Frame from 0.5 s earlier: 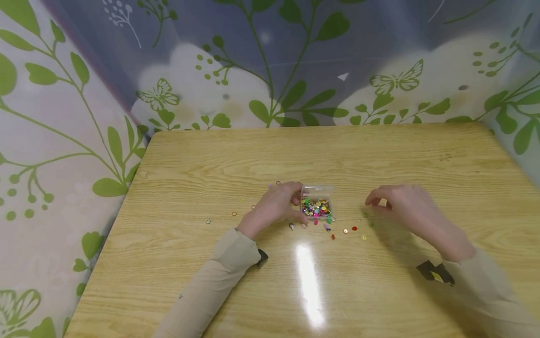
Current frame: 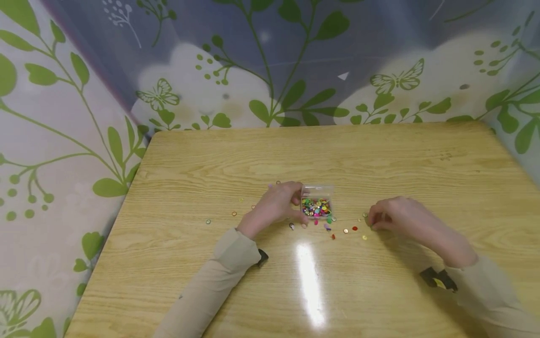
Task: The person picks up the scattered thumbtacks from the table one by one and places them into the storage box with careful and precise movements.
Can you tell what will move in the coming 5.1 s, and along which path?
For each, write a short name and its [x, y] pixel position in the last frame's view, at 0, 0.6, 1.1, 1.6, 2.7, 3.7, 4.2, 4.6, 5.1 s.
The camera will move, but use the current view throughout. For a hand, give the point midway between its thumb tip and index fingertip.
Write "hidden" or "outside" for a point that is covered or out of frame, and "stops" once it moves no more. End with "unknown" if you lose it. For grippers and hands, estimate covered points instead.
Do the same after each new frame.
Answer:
green thumbtack: [370, 225] [355, 209] [333, 202] hidden hidden hidden hidden hidden hidden
silver thumbtack: [365, 216] hidden hidden hidden hidden [353, 205] [326, 206] [323, 207] hidden
right hand: [366, 225] [353, 211] [333, 201] [329, 197] [355, 205] [350, 205] [326, 205] [324, 208] [334, 200]

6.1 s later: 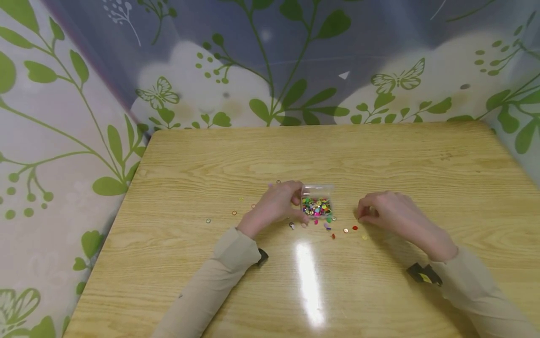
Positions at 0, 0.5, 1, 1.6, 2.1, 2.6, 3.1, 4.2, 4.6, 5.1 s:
yellow thumbtack: [359, 219] [348, 207] [326, 199] hidden hidden hidden hidden hidden hidden hidden
yellow-gold thumbtack: [364, 237] [364, 237] [364, 237] [364, 237] [364, 237] [364, 237] [361, 235] [314, 203] [311, 202] hidden
right hand: [355, 218] [346, 207] [325, 199] [324, 195] [336, 198] [356, 221] [356, 234] [314, 204] stops

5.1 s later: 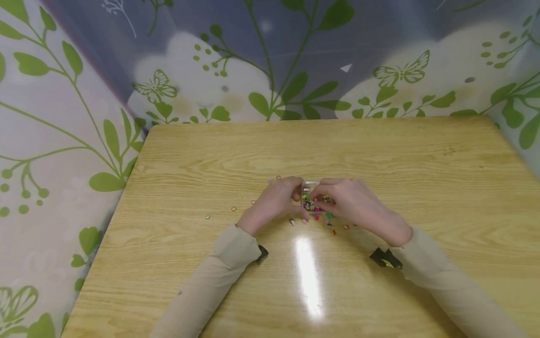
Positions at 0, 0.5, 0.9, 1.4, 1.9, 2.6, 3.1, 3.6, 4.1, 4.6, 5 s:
red thumbtack: [356, 224] [356, 224] [356, 224] [353, 226] [348, 214] [328, 199] [314, 202] [311, 201] hidden hidden hidden
right hand: [312, 201] [332, 197] [347, 224] [350, 227] [346, 215] [328, 200] [313, 203] [311, 200] [324, 204] [340, 217] [342, 227]

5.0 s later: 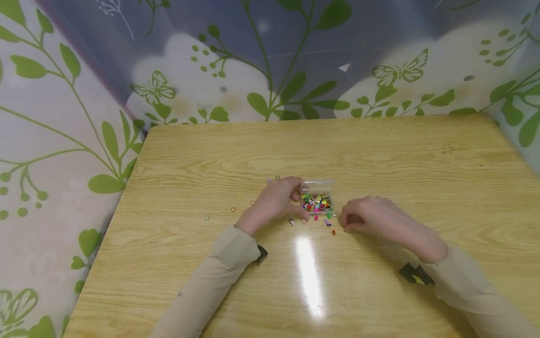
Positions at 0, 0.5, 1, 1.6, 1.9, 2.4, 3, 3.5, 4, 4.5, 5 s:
gold thumbtack: [344, 227] [341, 218] [336, 206] [327, 196] [324, 195] hidden hidden hidden hidden hidden hidden
silver thumbtack: [334, 215] [334, 215] [334, 215] [334, 215] [334, 215] [334, 215] [335, 215] [337, 212] [335, 203] [327, 200] [325, 198]
right hand: [341, 227] [340, 219] [333, 204] [325, 195] [325, 194] [329, 195] [331, 212] [335, 210] [332, 202] [326, 199] [326, 199]

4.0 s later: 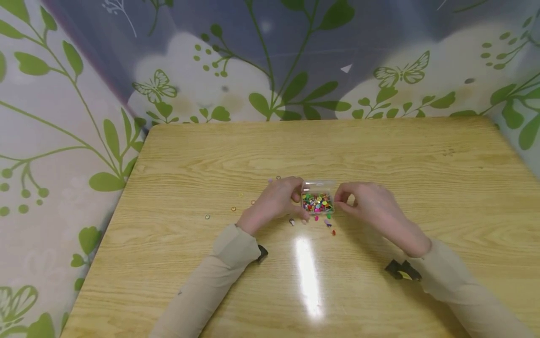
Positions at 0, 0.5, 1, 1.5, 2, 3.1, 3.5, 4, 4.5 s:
silver thumbtack: [336, 204] [328, 200] [326, 198] hidden hidden hidden hidden hidden hidden
red thumbtack: [333, 232] [333, 232] [333, 232] [333, 232] [332, 234] [331, 213] [317, 203] [315, 194] hidden
right hand: [333, 203] [326, 199] [327, 199] [328, 214] [329, 233] [328, 212] [317, 201] [316, 194] [315, 193]

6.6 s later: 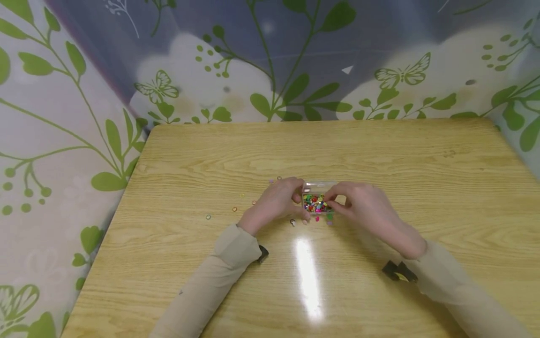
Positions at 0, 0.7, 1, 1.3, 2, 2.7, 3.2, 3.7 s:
green thumbtack: [330, 217] [330, 217] [330, 217] [330, 217] [330, 217] [329, 217] [338, 217] [342, 214]
right hand: [325, 201] [319, 195] [319, 194] [319, 194] [324, 207] [326, 218] [336, 217] [340, 214]

